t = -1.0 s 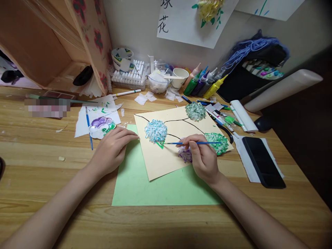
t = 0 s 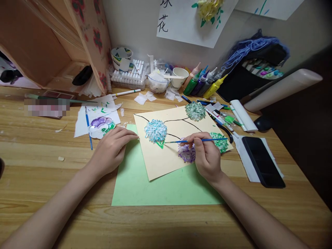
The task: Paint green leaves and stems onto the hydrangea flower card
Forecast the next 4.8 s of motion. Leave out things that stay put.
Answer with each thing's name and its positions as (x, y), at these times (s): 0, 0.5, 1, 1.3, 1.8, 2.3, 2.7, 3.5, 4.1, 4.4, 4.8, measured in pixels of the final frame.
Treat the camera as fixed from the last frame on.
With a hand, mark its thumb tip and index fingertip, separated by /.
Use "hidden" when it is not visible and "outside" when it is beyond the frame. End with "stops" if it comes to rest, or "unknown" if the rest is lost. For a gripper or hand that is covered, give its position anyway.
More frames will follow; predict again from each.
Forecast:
thin blue paintbrush: (196, 141) (197, 141) (151, 121) (114, 117) (110, 118) (161, 117) (199, 144) (192, 150) (194, 151) stops
left hand: (126, 141)/(139, 139) (112, 133)/(126, 130) (82, 123)/(78, 124) (105, 148)/(91, 116) (106, 143)/(97, 121) (106, 134)/(94, 111) (135, 148)/(141, 145) (139, 151)/(145, 148) stops
right hand: (196, 140)/(187, 143) (200, 140)/(190, 141) (151, 120)/(141, 126) (114, 115)/(110, 120) (109, 118)/(107, 125) (167, 112)/(164, 115) (197, 142)/(194, 144) (188, 150)/(183, 149) (189, 150)/(184, 151) stops

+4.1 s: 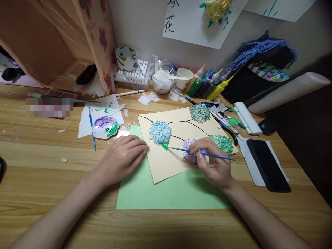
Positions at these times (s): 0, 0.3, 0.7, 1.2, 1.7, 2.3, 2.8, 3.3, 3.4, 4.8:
thin blue paintbrush: (201, 154) (202, 154) (203, 153) (204, 153) (202, 152) (200, 152) (201, 150) (202, 150) (202, 149) (114, 121)
left hand: (145, 153)/(151, 149) (144, 153)/(151, 150) (144, 153)/(150, 149) (146, 155)/(152, 151) (148, 158)/(155, 153) (148, 157)/(154, 153) (148, 157)/(154, 153) (147, 157)/(154, 153) (147, 158)/(154, 154) (68, 113)/(85, 119)
right hand: (196, 153)/(192, 154) (196, 153)/(192, 154) (198, 153)/(193, 154) (198, 153)/(193, 155) (196, 152)/(191, 153) (196, 153)/(191, 154) (196, 151)/(192, 153) (198, 149)/(193, 152) (198, 149)/(193, 151) (107, 118)/(114, 130)

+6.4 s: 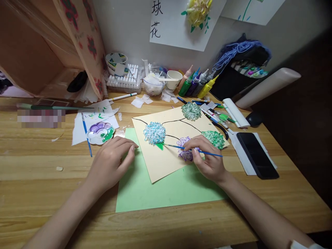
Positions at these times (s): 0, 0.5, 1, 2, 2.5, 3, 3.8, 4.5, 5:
right hand: (193, 150)/(186, 153) (194, 149)/(188, 151) (194, 147)/(188, 149) (195, 151)/(188, 153) (197, 149)/(190, 152) (198, 147)/(190, 152) (198, 144)/(190, 149) (198, 144)/(190, 151) (198, 142)/(189, 147)

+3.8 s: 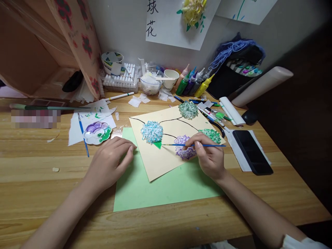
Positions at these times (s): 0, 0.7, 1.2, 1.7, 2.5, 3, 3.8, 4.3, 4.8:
thin blue paintbrush: (195, 145) (193, 145) (193, 143) (190, 144) (191, 145) (193, 142) (260, 136) (194, 136) (176, 123)
cream hydrangea flower card: (174, 140) (174, 140) (174, 140) (174, 140) (174, 140) (174, 140) (174, 133) (172, 133) (171, 134)
left hand: (133, 150)/(136, 152) (133, 150)/(135, 152) (133, 149)/(136, 151) (133, 150)/(135, 152) (132, 149)/(135, 152) (133, 149)/(133, 154) (138, 151)/(135, 158) (132, 149)/(131, 159) (126, 150)/(126, 160)
right hand: (195, 142)/(186, 147) (194, 142)/(187, 149) (194, 140)/(185, 145) (191, 141)/(183, 147) (191, 142)/(183, 148) (199, 139)/(189, 145) (256, 137)/(248, 135) (198, 140)/(190, 139) (176, 123)/(167, 126)

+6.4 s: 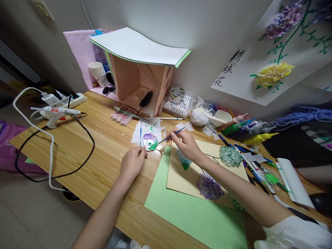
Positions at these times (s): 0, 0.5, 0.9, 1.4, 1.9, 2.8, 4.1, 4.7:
thin blue paintbrush: (170, 137) (215, 122) (245, 151) (276, 158) (235, 152) (222, 153) (217, 156) (216, 156)
left hand: (146, 147)/(147, 157) (155, 154)/(155, 162) (170, 165)/(164, 169) (168, 163)/(162, 169) (165, 158)/(159, 164) (165, 160)/(159, 167) stops
right hand: (170, 133)/(167, 141) (217, 118)/(212, 122) (244, 148)/(242, 152) (273, 154)/(257, 155) (235, 152)/(225, 152) (220, 153)/(212, 151) (214, 155)/(206, 152) (214, 155)/(205, 152)

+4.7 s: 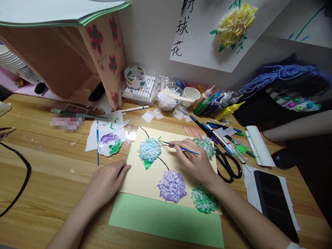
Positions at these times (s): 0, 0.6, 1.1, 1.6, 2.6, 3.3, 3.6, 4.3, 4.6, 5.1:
thin blue paintbrush: (179, 147) (183, 143) (183, 143) (184, 143) (186, 143) (185, 144) (184, 144) (189, 138) (215, 131) (117, 139)
left hand: (129, 166)/(123, 175) (129, 166)/(123, 176) (129, 166)/(123, 176) (129, 166)/(124, 175) (129, 166)/(124, 175) (129, 166)/(123, 176) (129, 166)/(123, 175) (129, 166)/(124, 175) (127, 166)/(122, 176) (122, 173)/(118, 181)
right hand: (177, 147)/(168, 146) (181, 144)/(172, 142) (181, 143)/(172, 142) (182, 142)/(174, 143) (184, 142)/(175, 143) (182, 143)/(174, 146) (182, 142)/(173, 145) (191, 137)/(181, 138) (206, 131)/(196, 124) (113, 139)/(110, 146)

